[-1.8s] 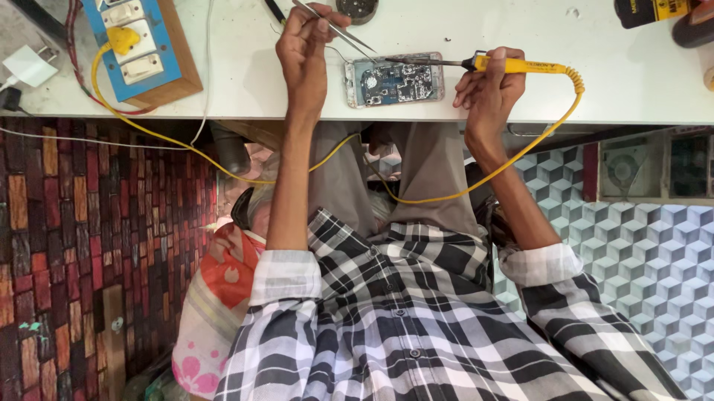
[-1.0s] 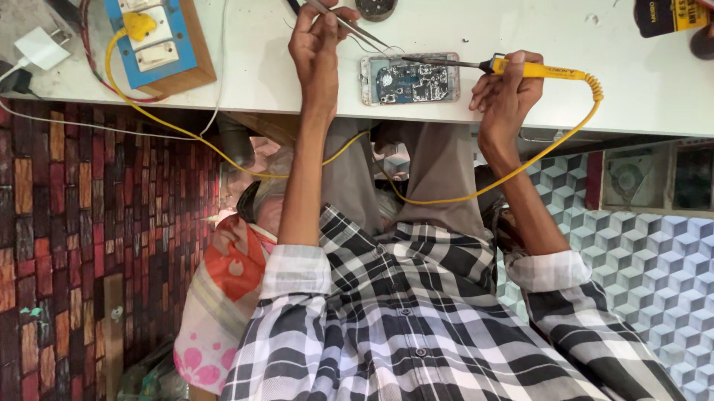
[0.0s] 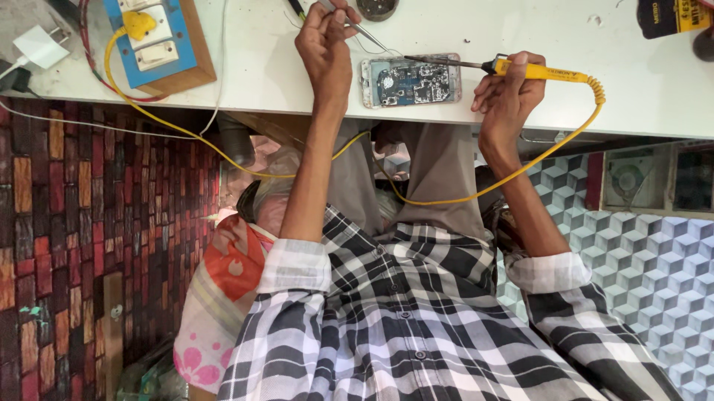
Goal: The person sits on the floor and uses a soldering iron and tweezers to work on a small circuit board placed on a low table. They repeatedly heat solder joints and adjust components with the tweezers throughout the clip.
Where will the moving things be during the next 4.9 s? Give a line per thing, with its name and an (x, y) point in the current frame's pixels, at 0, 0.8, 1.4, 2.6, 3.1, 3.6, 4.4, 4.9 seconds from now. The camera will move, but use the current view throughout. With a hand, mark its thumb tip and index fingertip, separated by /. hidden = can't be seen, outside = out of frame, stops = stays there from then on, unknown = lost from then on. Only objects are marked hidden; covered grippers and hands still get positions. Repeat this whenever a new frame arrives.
metal tweezers: (353, 25) (363, 37) (374, 41) (385, 52) (381, 46) (373, 40) (369, 37) (374, 41)
left hand: (341, 12)/(347, 12) (351, 12)/(358, 6) (357, 11)/(365, 11) (376, 10)/(363, 16) (365, 20)/(354, 22) (362, 18)/(356, 28) (358, 18)/(357, 15) (360, 20)/(356, 30)

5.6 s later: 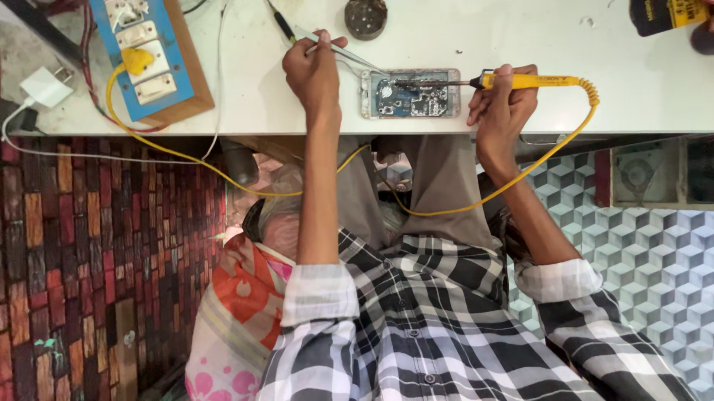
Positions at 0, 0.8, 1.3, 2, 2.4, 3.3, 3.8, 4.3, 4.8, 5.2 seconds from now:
metal tweezers: (340, 51) (319, 57) (332, 71) (340, 96) (341, 99) (358, 100) (351, 95) (352, 96) stops
left hand: (324, 30)/(332, 39) (302, 49)/(306, 45) (319, 64)/(325, 61) (332, 91)/(335, 89) (330, 95)/(334, 94) (352, 92)/(357, 90) (346, 83)/(351, 84) (349, 86)/(353, 84) (351, 98)/(358, 96) (350, 97)/(356, 96)

